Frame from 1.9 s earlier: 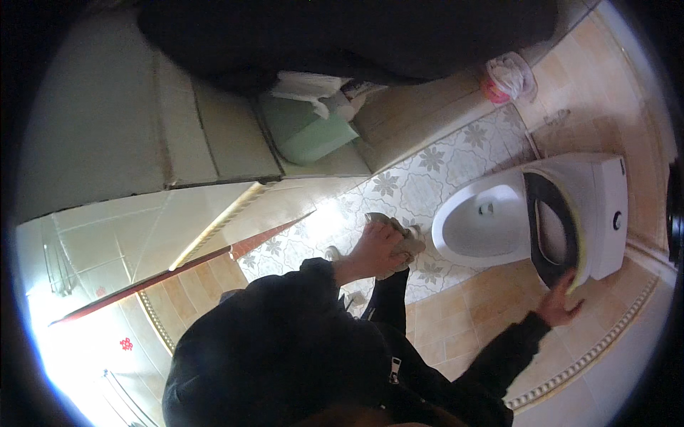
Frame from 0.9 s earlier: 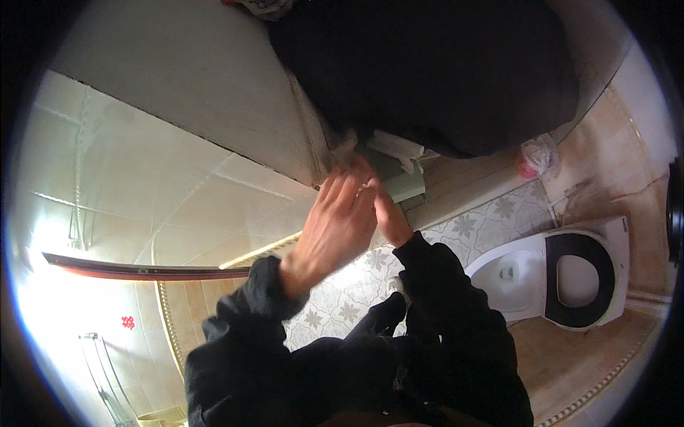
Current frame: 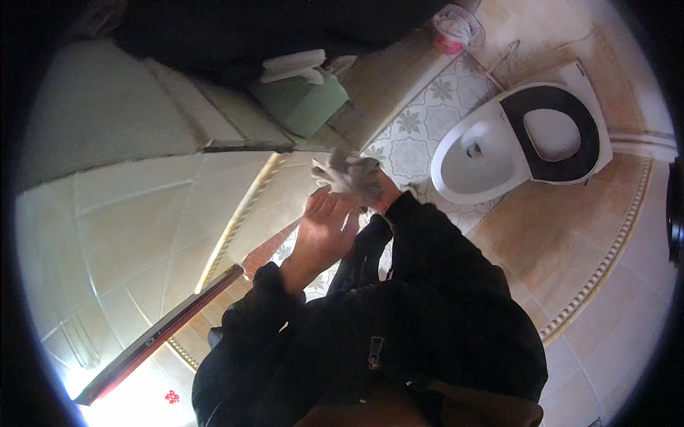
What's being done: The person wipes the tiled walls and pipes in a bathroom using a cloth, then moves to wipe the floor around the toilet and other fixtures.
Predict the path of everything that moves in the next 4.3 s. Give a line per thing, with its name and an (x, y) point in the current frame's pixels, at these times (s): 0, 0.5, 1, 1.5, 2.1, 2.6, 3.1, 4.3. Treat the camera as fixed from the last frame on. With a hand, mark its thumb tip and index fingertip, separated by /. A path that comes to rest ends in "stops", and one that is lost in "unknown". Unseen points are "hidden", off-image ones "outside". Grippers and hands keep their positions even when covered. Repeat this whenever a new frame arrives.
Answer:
beige cleaning cloth: (348, 177) (402, 172) (319, 136) (317, 117) (309, 136) (357, 132) (365, 116) (397, 57)
left hand: (353, 213)/(356, 201) (374, 206)/(374, 202) (364, 181)/(364, 176) (358, 158)/(358, 148) (359, 163)/(363, 156) (364, 147)/(362, 140) (371, 143)/(367, 136) (382, 134)/(376, 120)
right hand: (348, 166)/(331, 163) (415, 163)/(403, 159) (334, 150)/(325, 136) (317, 125)/(308, 122) (318, 149)/(301, 130) (356, 133)/(354, 128) (366, 129)/(361, 119) (383, 60)/(390, 49)

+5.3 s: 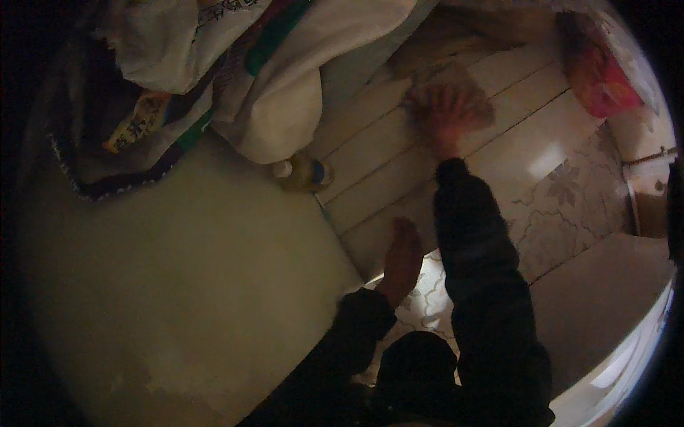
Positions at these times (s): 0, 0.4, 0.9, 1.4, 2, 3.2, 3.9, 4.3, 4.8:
beige cleaning cloth: (449, 104) (360, 122) (404, 124) (377, 211) (487, 161) (527, 206) (592, 210) (506, 226) (467, 268)
left hand: (416, 243)/(412, 222) (430, 251)/(425, 230) (416, 236)/(407, 218) (419, 301)/(425, 286) (398, 323)/(402, 306) (454, 209)/(471, 171) (455, 217)/(472, 173) (459, 200)/(471, 171) (459, 286)/(476, 279)
right hand: (420, 107)/(435, 89) (334, 147)/(332, 126) (375, 151)/(378, 126) (368, 239)/(357, 219) (443, 175)/(452, 154) (503, 199)/(517, 187) (580, 199)/(595, 202) (486, 226)/(503, 217) (442, 350)/(456, 336)

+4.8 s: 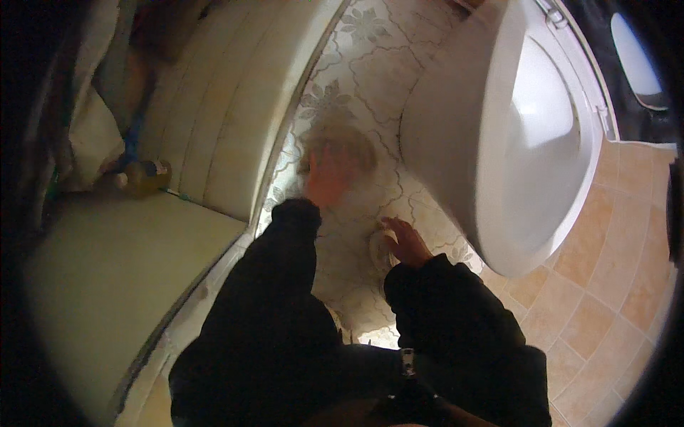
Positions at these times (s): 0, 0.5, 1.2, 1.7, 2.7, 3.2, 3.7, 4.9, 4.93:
beige cleaning cloth: (338, 154) (358, 152) (340, 161) (431, 219) (465, 201) (491, 152) (510, 133) (470, 201) (470, 201)
left hand: (346, 174)/(353, 156) (362, 174)/(368, 156) (348, 187)/(351, 171) (416, 229)/(421, 210) (424, 227)/(425, 217) (423, 230)/(431, 214) (416, 235)/(428, 218) (418, 222)/(431, 190) (419, 220)/(430, 191)
right hand: (381, 234)/(382, 213) (383, 259)/(379, 243) (387, 286)/(383, 273) (419, 244)/(425, 228) (439, 213)/(453, 198) (474, 157)/(478, 143) (499, 138)/(507, 127) (519, 118)/(521, 114) (518, 118)/(519, 114)

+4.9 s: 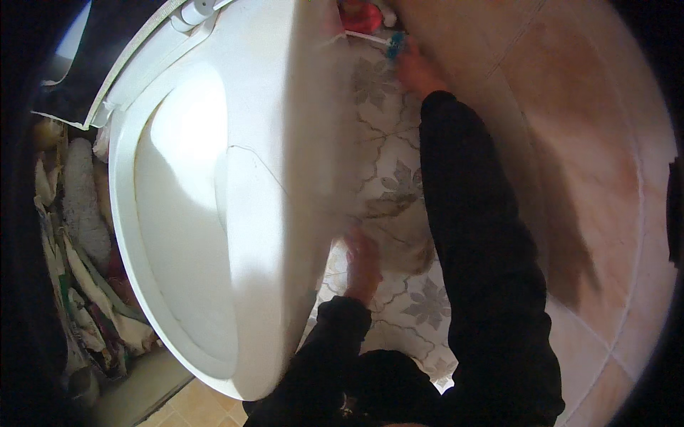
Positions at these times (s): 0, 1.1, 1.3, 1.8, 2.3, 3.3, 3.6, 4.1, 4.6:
beige cleaning cloth: (395, 232) (395, 232) (395, 232) (395, 232) (395, 232) (326, 286) (349, 284) (456, 245) (372, 252)
toilet brush with blue bristles and white handle: (370, 37) (395, 94) (410, 104) (452, 202) (139, 373) (209, 308) stops
left hand: (375, 273)/(366, 239) (375, 273)/(369, 234) (375, 271)/(371, 232) (369, 367)/(373, 352) (133, 419)/(128, 399) (316, 358)/(304, 345) (359, 319)/(346, 299) (376, 323)/(369, 306) (349, 334)/(345, 322)
right hand: (400, 68)/(400, 60) (402, 119)/(406, 112) (414, 141)/(421, 131) outside (323, 399)/(292, 394) (322, 303)/(320, 282) (348, 301)/(341, 282) (439, 259)/(456, 234) (362, 274)/(370, 249)

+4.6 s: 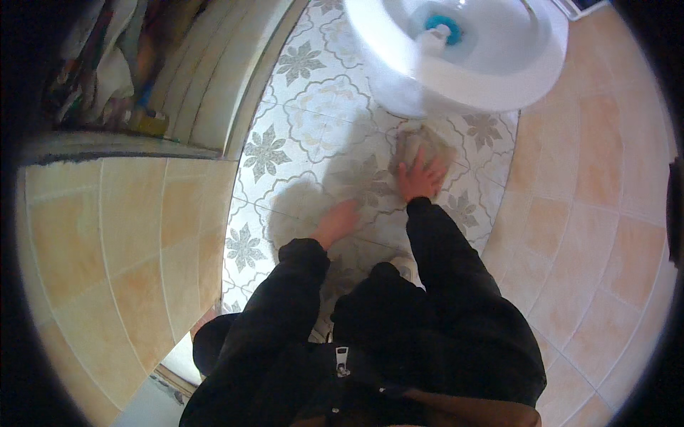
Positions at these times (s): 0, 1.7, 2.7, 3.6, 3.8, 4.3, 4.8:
beige cleaning cloth: (423, 152) (256, 243) (301, 238) (369, 234) (351, 236) (354, 211) (449, 257)
left hand: (357, 216)/(355, 204) (273, 266)/(265, 249) (300, 266)/(299, 245) (352, 248)/(371, 239) (333, 254)/(351, 246) (314, 239)/(330, 226) (389, 258)/(396, 254)
right hand: (399, 166)/(420, 150) (256, 263)/(253, 255) (287, 264)/(293, 242) (362, 308)/(361, 289) (347, 272)/(347, 254) (332, 236)/(338, 214) (422, 263)/(445, 253)

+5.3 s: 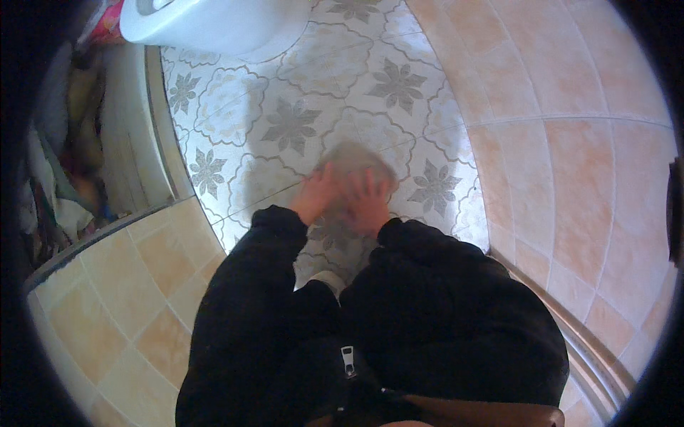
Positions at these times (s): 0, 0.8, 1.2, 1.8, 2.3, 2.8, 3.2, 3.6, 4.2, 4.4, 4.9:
beige cleaning cloth: (358, 174) (341, 85) (455, 169) (325, 199) (301, 156) (315, 195) (264, 206) (261, 209) (263, 255) (300, 229) (363, 183)
left hand: (324, 196)/(330, 184) (340, 149)/(331, 122) (405, 201)/(415, 181) (322, 223)/(325, 212) (303, 171)/(303, 152) (349, 217)/(332, 188) (289, 209)/(264, 196) (289, 205)/(263, 198) (281, 246)/(260, 255) (338, 222)/(312, 215) (363, 206)/(361, 191)
right hand: (340, 214)/(339, 184) (334, 108)/(333, 88) (441, 183)/(453, 166) (340, 229)/(324, 213) (315, 178)/(300, 156) (347, 216)/(332, 191) (310, 193)/(292, 185) (304, 228)/(286, 224) (294, 247)/(279, 245) (305, 230)/(294, 222) (360, 208)/(351, 196)

